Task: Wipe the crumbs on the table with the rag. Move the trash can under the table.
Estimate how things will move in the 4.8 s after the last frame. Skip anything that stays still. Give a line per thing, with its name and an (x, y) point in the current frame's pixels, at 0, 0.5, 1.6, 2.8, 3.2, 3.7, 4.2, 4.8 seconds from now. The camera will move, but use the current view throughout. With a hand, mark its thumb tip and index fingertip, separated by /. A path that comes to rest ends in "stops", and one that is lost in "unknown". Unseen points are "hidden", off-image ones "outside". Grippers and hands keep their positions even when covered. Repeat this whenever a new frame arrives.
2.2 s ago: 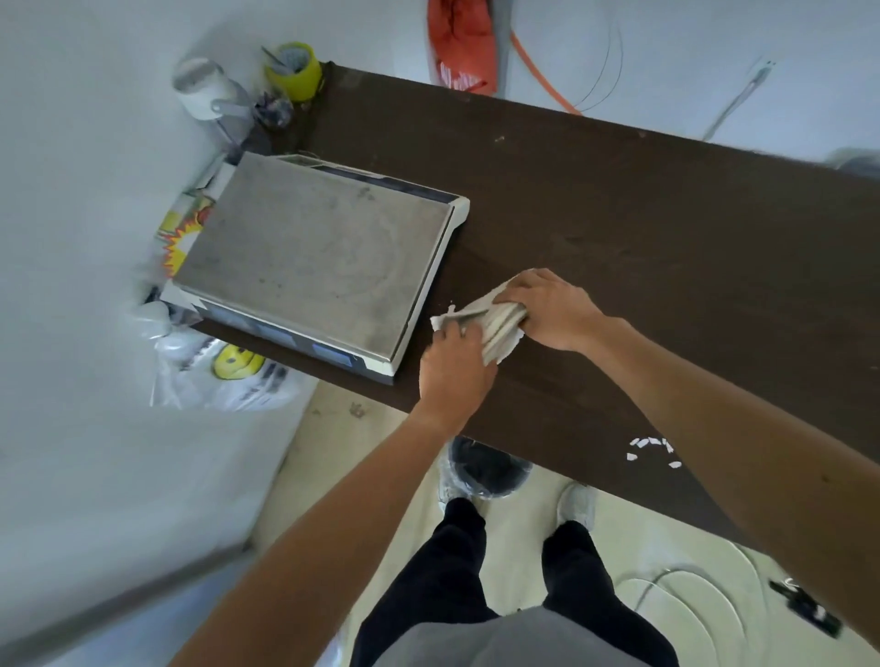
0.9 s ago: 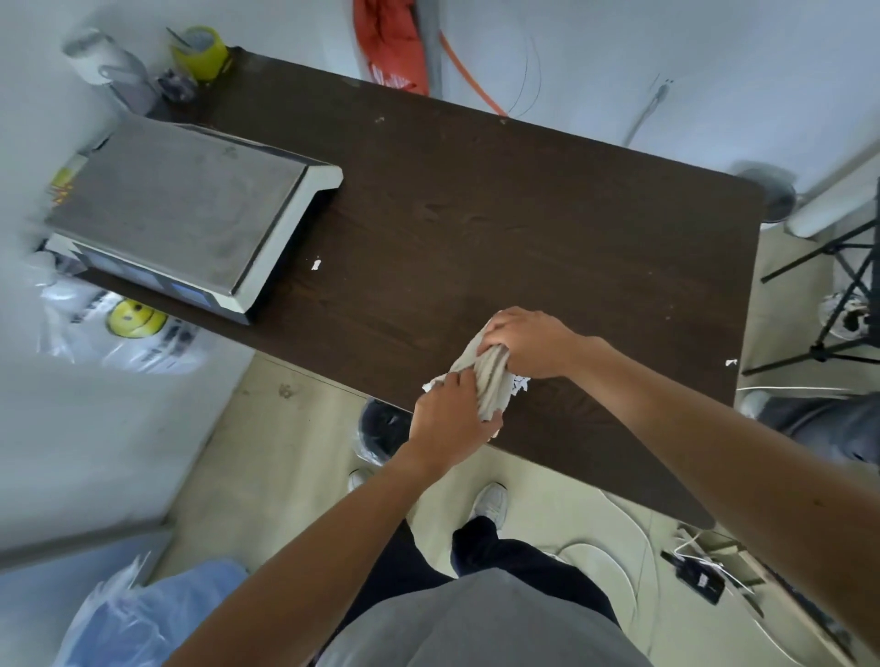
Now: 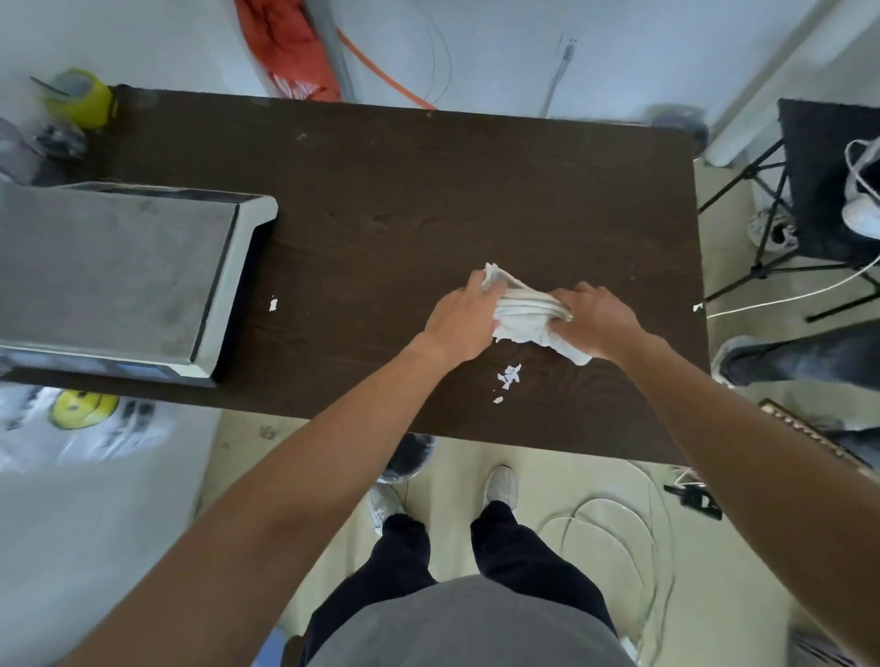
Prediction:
white rag: (529, 316) (535, 369) (535, 340) (450, 300) (395, 310) (396, 305) (403, 312) (403, 312)
pile of white crumbs: (509, 378) (500, 389) (488, 392) stops
left hand: (492, 321)/(499, 284) (490, 349)/(522, 326) (472, 385)/(477, 381) (381, 385)/(394, 380) (344, 388)/(358, 381) (311, 385)/(327, 380) (293, 486)/(307, 482) (312, 480)/(327, 472)
right hand: (557, 318)/(547, 298) (546, 391)/(558, 385) (539, 375)/(548, 375) (464, 328)/(461, 303) (408, 346)/(407, 308) (348, 398)/(348, 361) (333, 475)/(339, 470) (382, 462)/(394, 461)

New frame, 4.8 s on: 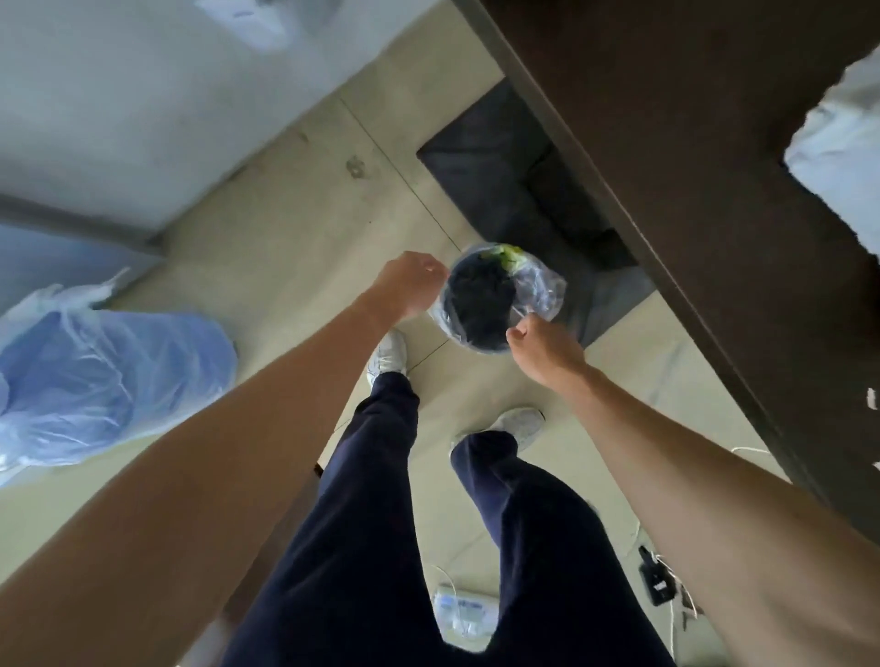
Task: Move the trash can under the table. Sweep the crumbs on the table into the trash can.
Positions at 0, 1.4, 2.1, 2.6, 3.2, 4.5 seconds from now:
white rag: (850, 154) (850, 154) (850, 154) (850, 154) (850, 154) outside
black trash can with clear liner: (492, 297) (481, 313) (589, 405) (635, 430) (643, 428) (655, 431)
left hand: (432, 275)/(448, 280) (409, 295)/(400, 273) (510, 409)/(489, 377) (574, 438)/(518, 404) (542, 463)/(534, 441) (562, 441)/(560, 431)
right hand: (517, 330)/(521, 339) (519, 366)/(522, 365) (682, 494)/(680, 491) (761, 540)/(748, 532) (832, 552)/(823, 560) outside

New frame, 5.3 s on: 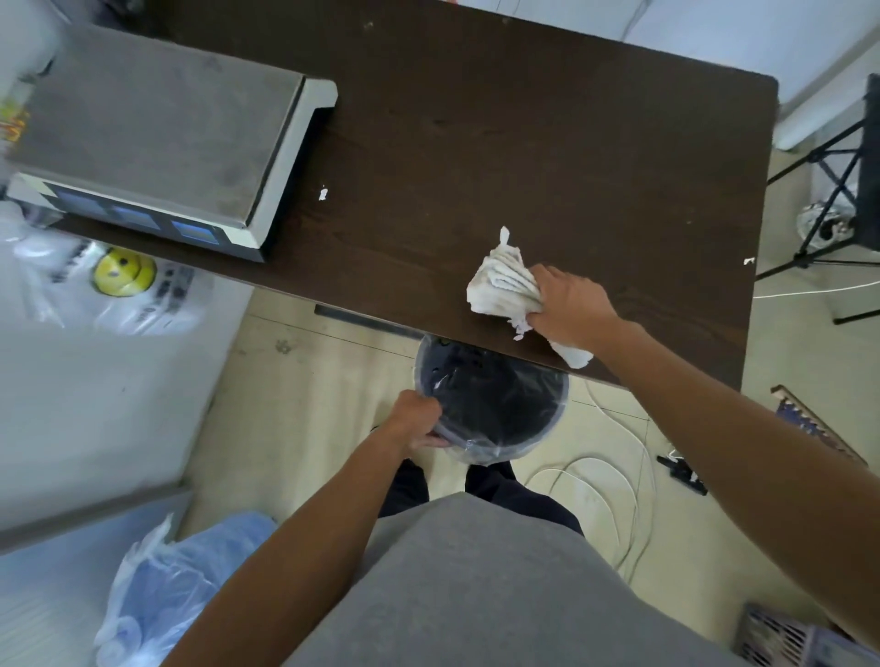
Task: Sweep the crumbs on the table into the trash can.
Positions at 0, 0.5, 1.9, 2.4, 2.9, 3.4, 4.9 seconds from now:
white rag: (516, 294) (492, 338) (523, 283) (522, 340) (536, 341) (541, 323) (537, 305)
pile of white crumbs: (520, 329) (480, 379) (480, 372) (488, 380) (483, 374) (492, 371) (499, 368)
left hand: (441, 416)/(444, 410) (433, 410)/(441, 404) (442, 410)/(449, 404) (455, 401)/(462, 399) stops
right hand: (532, 314)/(533, 283) (506, 350)/(509, 331) (538, 305)/(543, 278) (520, 341)/(523, 338) (544, 340)/(538, 348) (540, 322)/(544, 311) (555, 371)/(548, 328)

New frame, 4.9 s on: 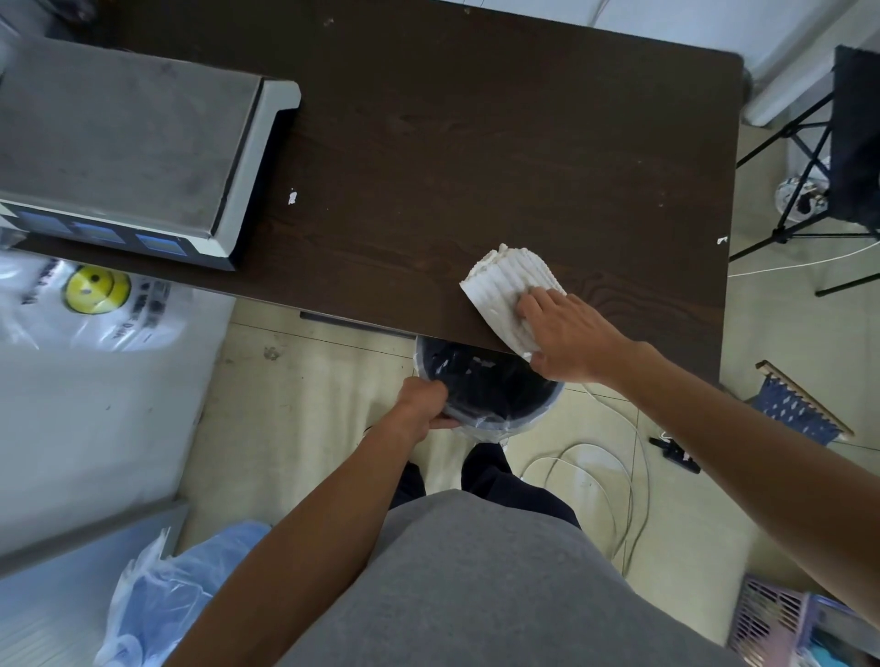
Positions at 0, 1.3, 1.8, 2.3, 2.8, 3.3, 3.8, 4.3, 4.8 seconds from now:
white rag: (516, 297) (518, 296) (518, 293) (527, 308) (498, 296) (496, 301) (456, 260) (423, 245) (427, 250)
black trash can with clear liner: (488, 381) (487, 382) (488, 382) (481, 379) (472, 379) (473, 384) (449, 377) (437, 371) (435, 371)
pile of white crumbs: (478, 363) (476, 364) (477, 361) (471, 359) (464, 359) (463, 365) (439, 362) (427, 357) (426, 356)
left hand: (444, 401)/(448, 394) (444, 401)/(447, 392) (442, 399)/(446, 392) (435, 398)/(445, 388) (426, 400)/(432, 393) (426, 405)/(432, 399) (401, 402)/(404, 397) (388, 400)/(392, 394) (388, 401)/(391, 394)
right hand: (534, 362)/(525, 320) (515, 327)/(504, 313) (501, 318)/(481, 303) (507, 318)/(557, 289) (495, 309)/(511, 280) (481, 319)/(503, 288) (448, 273)/(462, 232) (414, 258)/(439, 203) (436, 255)/(427, 215)

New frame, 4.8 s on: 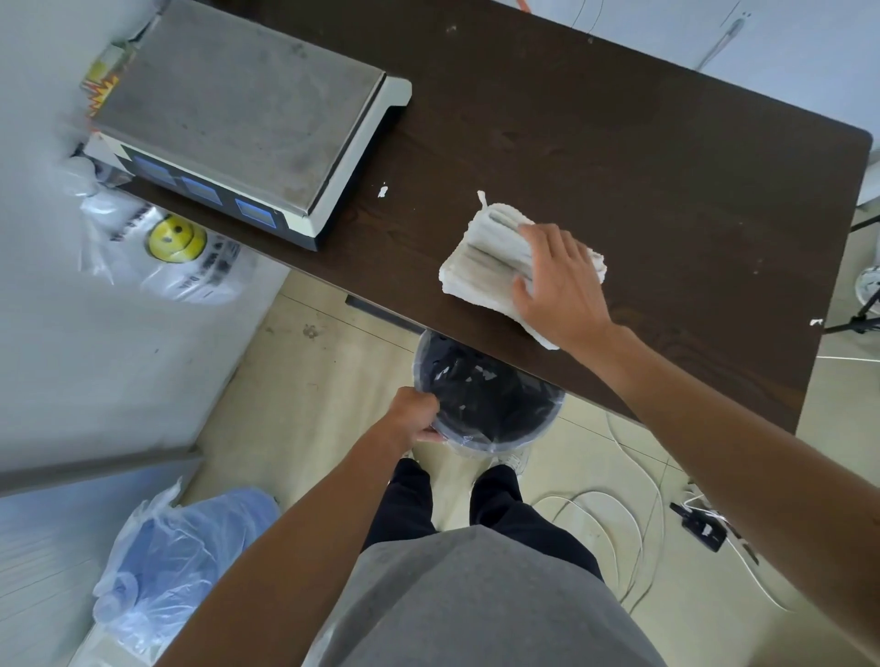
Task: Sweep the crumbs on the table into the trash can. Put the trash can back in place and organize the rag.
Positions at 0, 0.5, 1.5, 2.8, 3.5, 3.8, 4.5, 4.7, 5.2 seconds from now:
white rag: (509, 270) (524, 270) (524, 270) (524, 270) (526, 269) (531, 266) (524, 280) (525, 282) (517, 282)
black trash can with clear liner: (488, 391) (434, 393) (363, 380) (378, 388) stops
pile of white crumbs: (480, 373) (426, 386) (356, 383) hidden hidden hidden hidden hidden hidden
left hand: (434, 410)/(437, 402) (390, 435)/(393, 430) (345, 423)/(349, 421) (311, 377)/(310, 380) (427, 267)/(438, 264) (491, 273)/(514, 261) (542, 316)/(523, 217) (546, 294)/(523, 213) (509, 236)/(474, 236)
right hand: (524, 278)/(524, 236) (442, 395)/(457, 406) (401, 383)/(407, 383) (358, 365)/(364, 367) (480, 305)/(479, 298) (544, 307)/(550, 276) (546, 310)/(570, 253) (552, 306)/(571, 254) (575, 268)/(601, 257)

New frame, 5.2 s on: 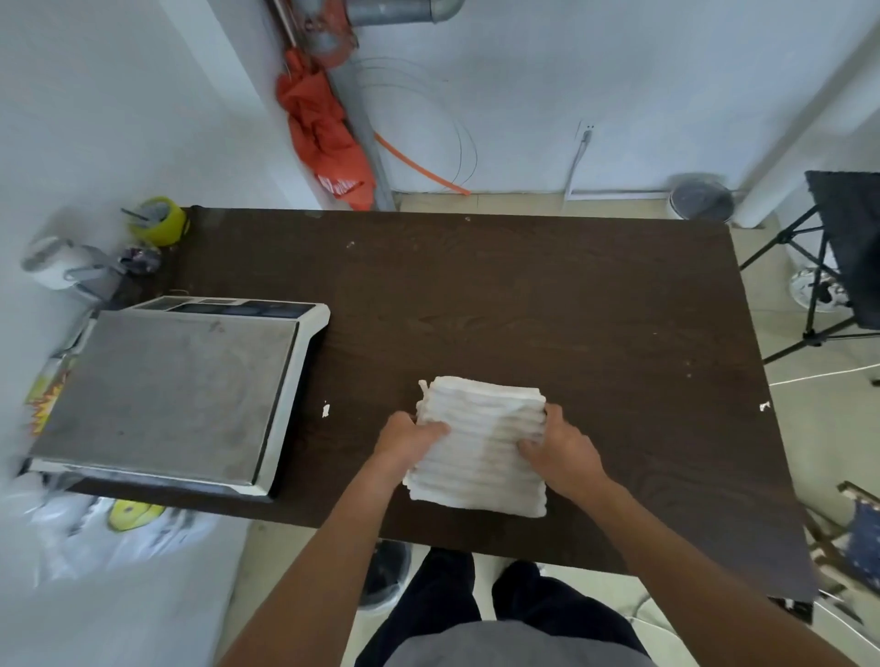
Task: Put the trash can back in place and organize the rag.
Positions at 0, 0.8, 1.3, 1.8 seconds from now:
white rag: (478, 444) (454, 280) (440, 257) (445, 281)
left hand: (450, 425)/(421, 425) (406, 273)/(393, 246) (404, 252)/(390, 228) (401, 282)/(389, 251)
right hand: (522, 437)/(543, 412) (473, 264)/(488, 250) (453, 253)/(464, 233) (456, 283)/(469, 259)

